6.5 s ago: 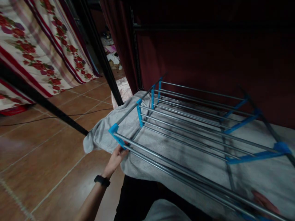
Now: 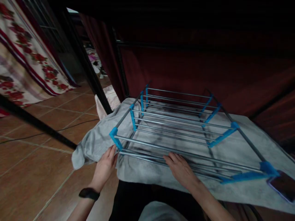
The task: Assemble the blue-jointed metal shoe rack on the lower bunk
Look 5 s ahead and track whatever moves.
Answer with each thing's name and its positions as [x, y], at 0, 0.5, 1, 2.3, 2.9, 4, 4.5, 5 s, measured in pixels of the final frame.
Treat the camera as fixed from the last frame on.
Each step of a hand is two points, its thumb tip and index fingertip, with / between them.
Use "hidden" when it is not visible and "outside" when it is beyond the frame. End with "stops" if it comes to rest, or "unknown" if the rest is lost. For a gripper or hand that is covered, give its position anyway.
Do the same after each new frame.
metal shoe rack with blue joints: [171, 133] [171, 133] [171, 133] [175, 137] [171, 123] stops
silver metal rod: [166, 163] [169, 166] [167, 171] [175, 166] [168, 160] hidden [168, 159] [169, 158]
left hand: [117, 155]/[117, 146] [113, 157]/[119, 147] [113, 157]/[119, 147] [119, 152]/[119, 144] [120, 162]/[123, 151] unknown
right hand: [173, 163]/[164, 159] [172, 162]/[161, 156] [164, 175]/[153, 166] [170, 163]/[163, 156] [168, 164]/[161, 154] unknown

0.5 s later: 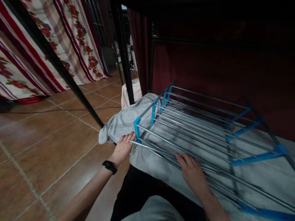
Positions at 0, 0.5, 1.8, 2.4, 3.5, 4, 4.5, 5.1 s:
metal shoe rack with blue joints: [194, 141] [194, 141] [193, 141] [192, 126] [192, 126] [192, 126] [192, 126] [195, 126]
silver metal rod: [182, 167] [180, 172] [190, 170] [182, 161] hidden [184, 160] stops
left hand: [131, 142]/[137, 135] [131, 142]/[137, 135] [137, 139]/[138, 132] [138, 147]/[142, 139] unknown
right hand: [186, 165]/[176, 155] [176, 174]/[166, 161] [184, 165]/[177, 156] [181, 165]/[175, 153] unknown

